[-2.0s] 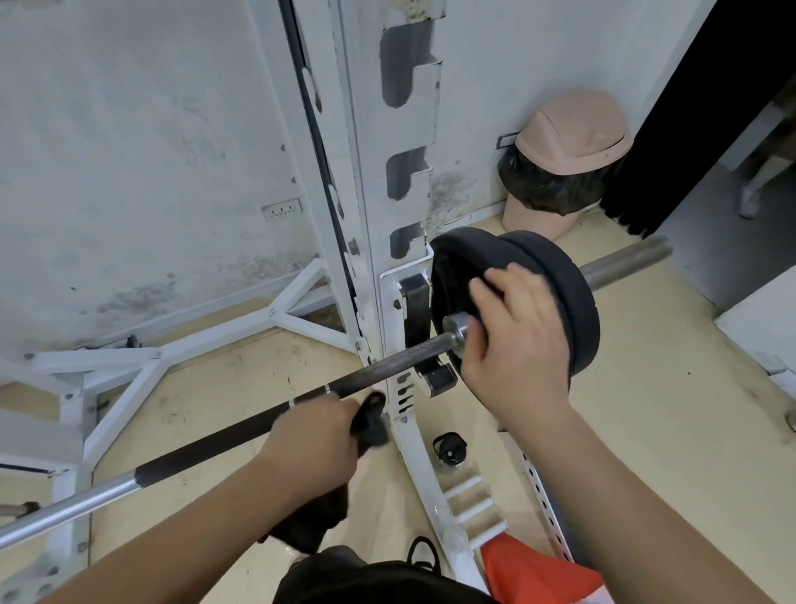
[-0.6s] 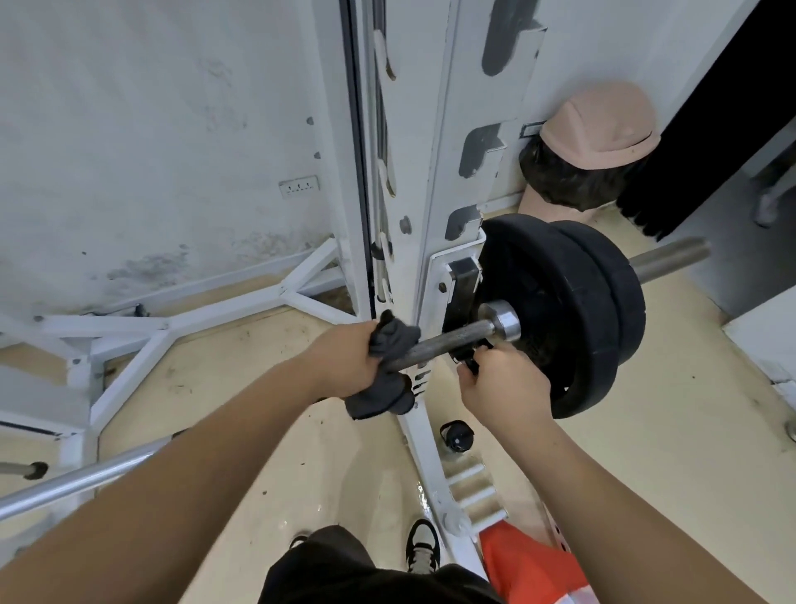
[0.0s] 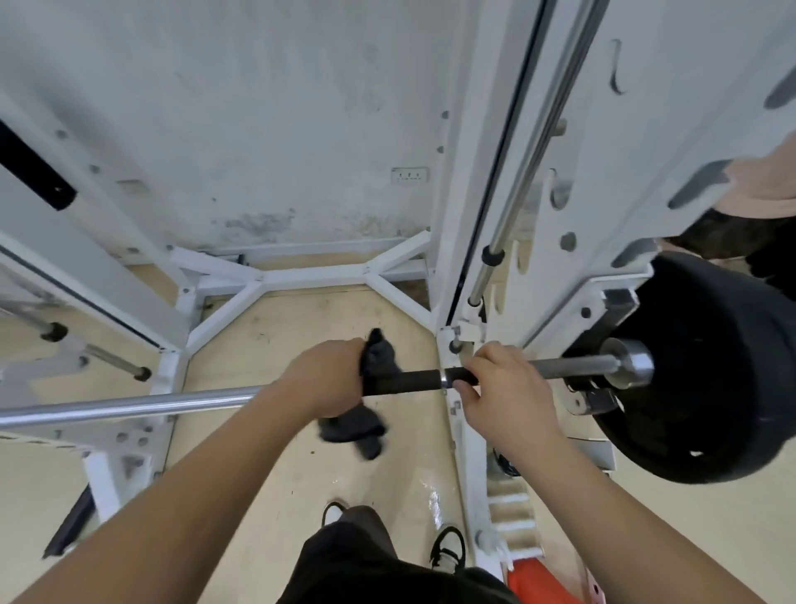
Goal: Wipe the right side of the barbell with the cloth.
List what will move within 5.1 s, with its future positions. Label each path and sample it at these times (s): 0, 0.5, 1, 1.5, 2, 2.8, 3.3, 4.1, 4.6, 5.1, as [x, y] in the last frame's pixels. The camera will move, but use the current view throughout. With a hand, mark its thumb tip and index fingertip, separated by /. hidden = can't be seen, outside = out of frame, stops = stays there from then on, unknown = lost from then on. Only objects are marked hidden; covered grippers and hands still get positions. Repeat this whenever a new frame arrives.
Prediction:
dark gray and green cloth: [366, 395] [322, 388] [332, 394] [439, 388] [565, 371] [314, 428] [313, 421] [486, 409] [561, 390] [568, 350]
left hand: [357, 371]/[361, 364] [325, 376]/[328, 365] [336, 409]/[344, 382] [463, 406]/[475, 370] [543, 390]/[555, 357] [293, 417]/[290, 412] [319, 411]/[301, 406] [469, 395]/[453, 393] [577, 389]/[562, 375] [546, 378]/[548, 354]
right hand: [461, 384]/[470, 377] [452, 384]/[458, 381] [485, 411]/[480, 399] [591, 420]/[576, 396] [602, 423]/[586, 412] [429, 414]/[435, 429] [449, 416]/[465, 436] [582, 415]/[577, 398] [612, 425]/[584, 408] [606, 412]/[582, 399]

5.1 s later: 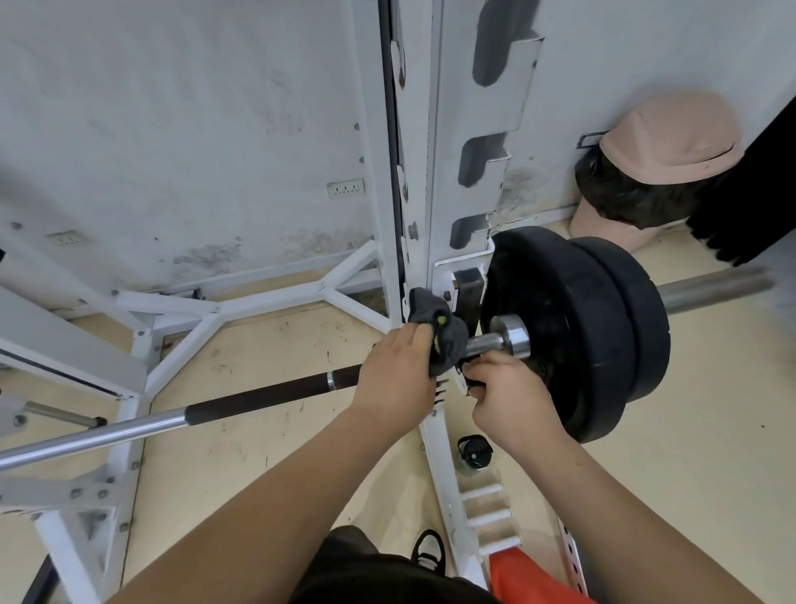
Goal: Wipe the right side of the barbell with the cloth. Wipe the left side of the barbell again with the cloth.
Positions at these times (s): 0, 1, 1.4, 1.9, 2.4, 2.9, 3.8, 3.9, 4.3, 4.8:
dark gray and green cloth: [439, 334] [399, 369] [426, 369] [419, 371] [298, 378] [155, 549] outside outside outside outside
left hand: [422, 364]/[422, 340] [371, 379]/[404, 345] [392, 394]/[422, 360] [387, 396]/[421, 361] [277, 412]/[306, 355] [144, 565]/[163, 542] outside outside outside outside
right hand: [481, 388]/[463, 379] [477, 386]/[465, 382] [475, 385]/[464, 381] [468, 386]/[464, 386] [353, 391]/[352, 391] [263, 420]/[262, 406] outside outside outside outside

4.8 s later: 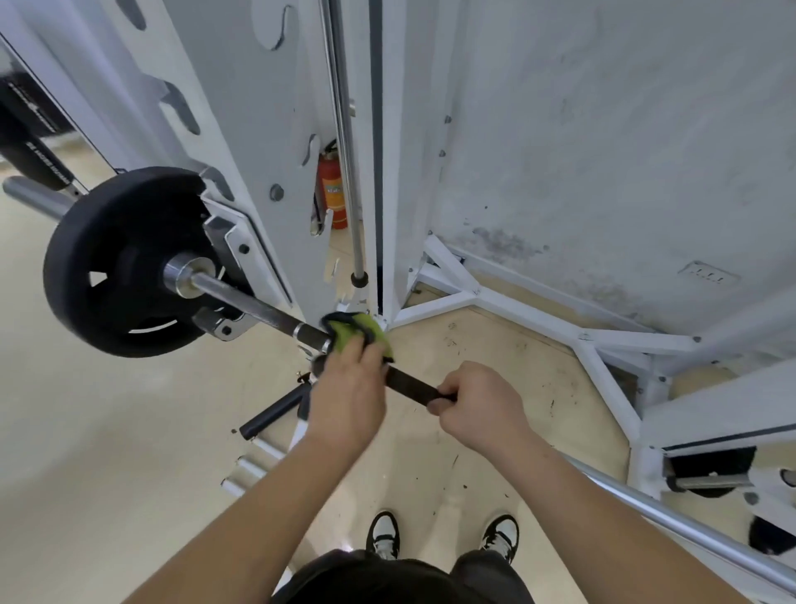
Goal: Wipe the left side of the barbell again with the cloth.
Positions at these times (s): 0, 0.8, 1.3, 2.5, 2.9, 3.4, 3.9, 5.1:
dark gray and green cloth: [356, 336] [410, 367] [414, 398] [364, 378] [412, 395] [391, 373] [409, 390] [325, 338]
left hand: [383, 373]/[386, 361] [396, 392]/[405, 369] [415, 379]/[423, 360] [331, 327]/[328, 332] [300, 340]/[299, 318] [296, 332]/[298, 315] [306, 341]/[300, 319] [306, 340]/[301, 321]
right hand: [434, 396]/[436, 393] [466, 390]/[458, 390] [500, 387]/[485, 389] [356, 382]/[399, 328] [421, 381]/[431, 383] [392, 354]/[408, 366] [399, 360]/[419, 381] [313, 334]/[317, 345]

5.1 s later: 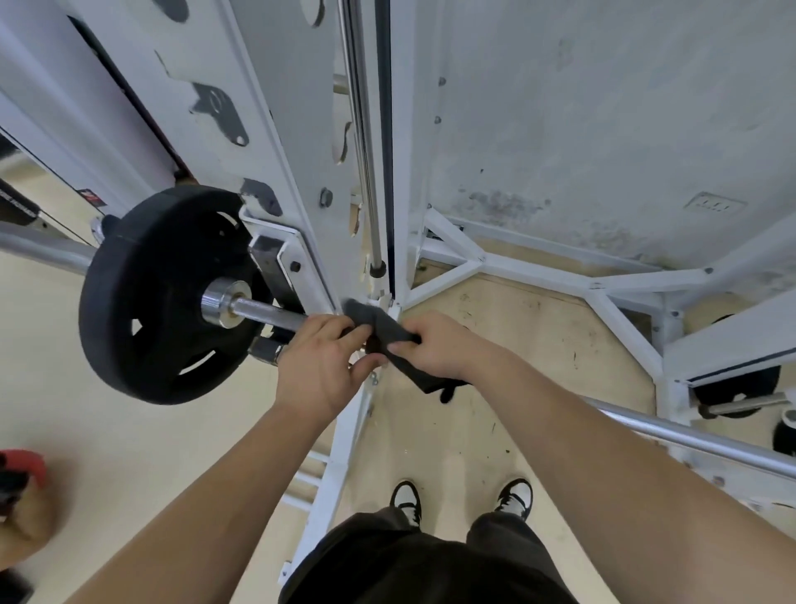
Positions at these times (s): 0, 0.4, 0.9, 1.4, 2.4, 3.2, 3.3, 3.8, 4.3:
dark gray and green cloth: [403, 349] [509, 384] [424, 366] [382, 455] [529, 419] [315, 344] [373, 367] [320, 336] [364, 342]
left hand: [377, 353]/[362, 333] [377, 354]/[363, 332] [422, 409]/[413, 342] [380, 423]/[381, 421] [494, 391]/[492, 380] [336, 350]/[326, 342] [390, 369]/[384, 354] [380, 343]/[375, 347] [378, 372]/[395, 345]
right hand: [389, 346]/[397, 358] [471, 354]/[490, 373] [453, 385]/[435, 385] [469, 337]/[478, 359] [508, 355]/[491, 348] [396, 345]/[388, 342] [402, 337]/[392, 328] [443, 308]/[428, 297] [426, 357]/[434, 363]

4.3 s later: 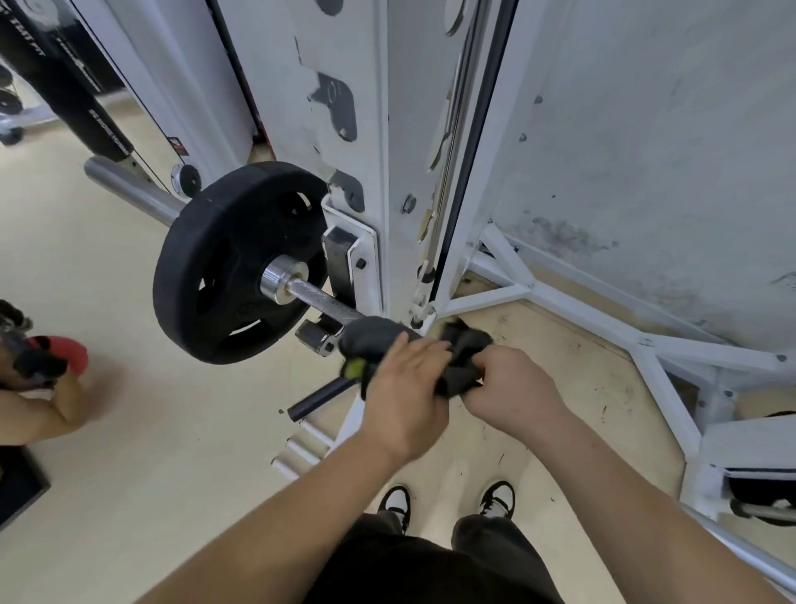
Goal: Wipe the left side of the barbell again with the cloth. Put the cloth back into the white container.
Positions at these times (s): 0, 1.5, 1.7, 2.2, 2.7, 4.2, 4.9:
dark gray and green cloth: [408, 352] [317, 322] [340, 329] [458, 399] outside outside outside
left hand: [415, 386]/[438, 363] [335, 388]/[349, 377] [373, 367]/[382, 358] [478, 421]/[488, 415] outside outside outside
right hand: [468, 384]/[475, 392] [426, 335]/[410, 329] [437, 346]/[428, 356] [533, 382]/[510, 365] outside outside outside

